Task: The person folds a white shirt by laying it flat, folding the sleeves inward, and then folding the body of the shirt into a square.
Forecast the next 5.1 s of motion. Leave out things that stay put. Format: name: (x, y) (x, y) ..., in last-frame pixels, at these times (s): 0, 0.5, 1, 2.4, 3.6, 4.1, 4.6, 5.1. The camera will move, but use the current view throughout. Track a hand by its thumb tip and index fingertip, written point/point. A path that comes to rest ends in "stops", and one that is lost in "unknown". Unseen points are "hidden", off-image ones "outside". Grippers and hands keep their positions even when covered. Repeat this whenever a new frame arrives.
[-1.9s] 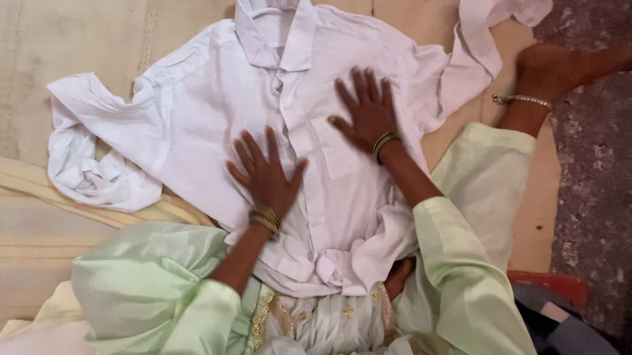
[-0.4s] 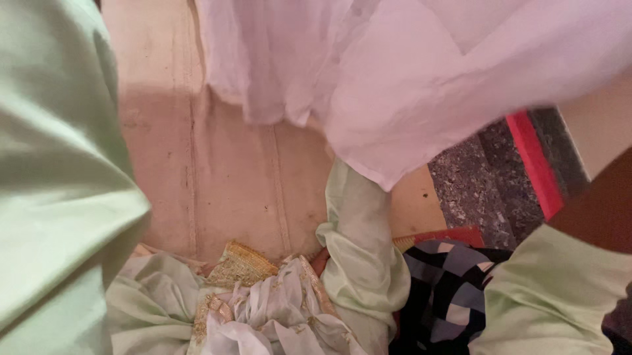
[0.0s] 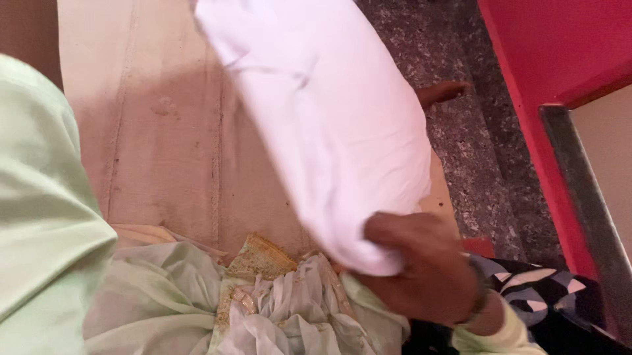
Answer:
white shirt: (336, 123) (259, 123) (260, 131) (228, 140) stops
left hand: (187, 42)/(172, 32) (132, 52)/(116, 43) (137, 95)/(119, 79) (258, 212)/(229, 187) (155, 174)/(114, 163) (217, 192)/(180, 169) stops
right hand: (336, 270)/(355, 251) (176, 250)/(169, 222) (180, 263)/(175, 226) (291, 178)/(299, 146) (239, 174)/(243, 146) (262, 111)/(278, 84) (317, 53)/(344, 28) (269, 105)/(279, 79)

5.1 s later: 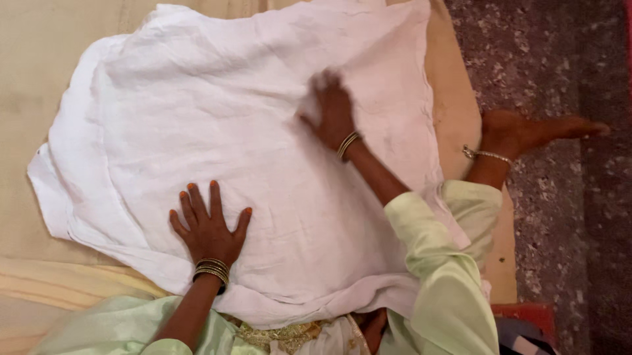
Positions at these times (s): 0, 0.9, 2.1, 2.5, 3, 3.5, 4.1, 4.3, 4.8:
white shirt: (262, 158) (260, 209) (273, 253) (277, 244) (279, 277) (284, 262) (288, 218) stops
left hand: (248, 211)/(213, 182) (287, 301)/(268, 263) (132, 276)/(135, 276) (199, 259)/(203, 238) (115, 330)/(123, 326) (80, 319)/(93, 320) (228, 302)/(216, 274) (266, 306)/(256, 259) (289, 272)/(281, 239)
right hand: (314, 110)/(329, 82) (433, 230)/(461, 216) (445, 245)/(463, 237) (449, 248)/(465, 240) (451, 252)/(467, 243) (474, 252)/(487, 247) (466, 260)/(484, 249) (465, 260)/(481, 251) (394, 276)/(393, 269)

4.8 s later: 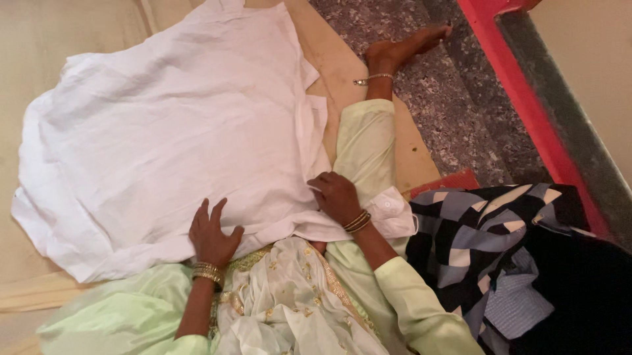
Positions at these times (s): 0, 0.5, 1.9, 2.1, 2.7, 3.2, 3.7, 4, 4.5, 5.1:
white shirt: (183, 148) (177, 136) (180, 138) (182, 138) (181, 136) (182, 135) (181, 138) (183, 136) (190, 132) (180, 140)
left hand: (236, 225)/(218, 200) (248, 191)/(211, 179) (245, 193)/(218, 179) stops
right hand: (314, 190)/(311, 183) (318, 119)/(327, 106) (318, 79)/(327, 76) (322, 69)/(328, 68) (322, 73)/(327, 69) (323, 77)/(327, 71) (325, 89)/(331, 76) (307, 84)/(313, 66) (324, 81)/(337, 59) (308, 139)/(318, 111)

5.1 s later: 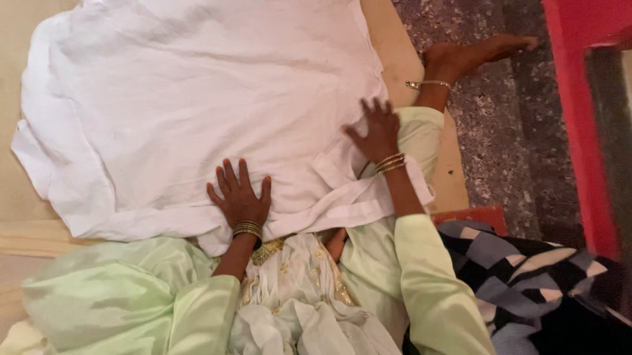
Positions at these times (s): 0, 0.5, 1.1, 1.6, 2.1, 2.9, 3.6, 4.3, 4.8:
white shirt: (207, 108) (246, 127) (230, 130) (233, 136) (228, 142) (235, 130) (233, 133) (213, 110) (217, 102)
left hand: (268, 179)/(242, 161) (273, 245)/(263, 237) (197, 248)/(195, 243) (205, 273)/(193, 262) (270, 240)/(262, 227) (186, 248)/(186, 250) outside outside (59, 170)/(60, 167)
right hand: (344, 134)/(361, 105) (424, 179)/(426, 172) (406, 185)/(411, 166) (413, 183)/(418, 174) (409, 176)/(412, 164) (421, 169)/(425, 158) (443, 159)/(441, 154) (422, 95)/(426, 93) (405, 68)/(416, 57)

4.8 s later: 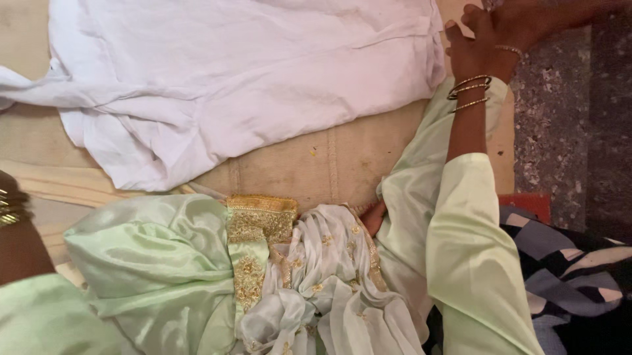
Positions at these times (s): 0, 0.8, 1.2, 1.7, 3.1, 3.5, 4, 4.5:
white shirt: (247, 54) (261, 48) (242, 47) (258, 42) (226, 52) (226, 52) (226, 52) (246, 41)
left hand: (87, 111)/(88, 110) (154, 183)/(153, 181) (137, 173)/(138, 164) (119, 165)/(124, 167) (252, 135)/(224, 103) (265, 133)/(231, 97) (209, 132)/(174, 97) (133, 142)/(84, 137)
right hand: (451, 29)/(466, 16) (451, 70)/(455, 67) (401, 101)/(418, 69) (418, 103)/(428, 98) (276, 146)/(282, 107) (368, 61)/(397, 31) (377, 83)/(406, 56) (392, 98)/(420, 82)

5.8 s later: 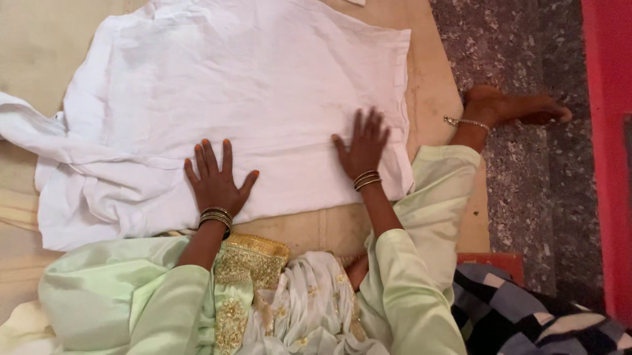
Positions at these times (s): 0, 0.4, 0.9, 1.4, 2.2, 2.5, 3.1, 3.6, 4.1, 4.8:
white shirt: (242, 118) (242, 118) (244, 118) (236, 117) (236, 117) (223, 111) (234, 114) (232, 114) (238, 118) (247, 117)
right hand: (328, 139)/(353, 111) (312, 53)/(323, 37) outside (225, 82)/(213, 61) (204, 74)/(203, 31) (166, 15)/(161, 3) outside (204, 17)/outside (366, 51)/(378, 33) (313, 113)/(325, 79)

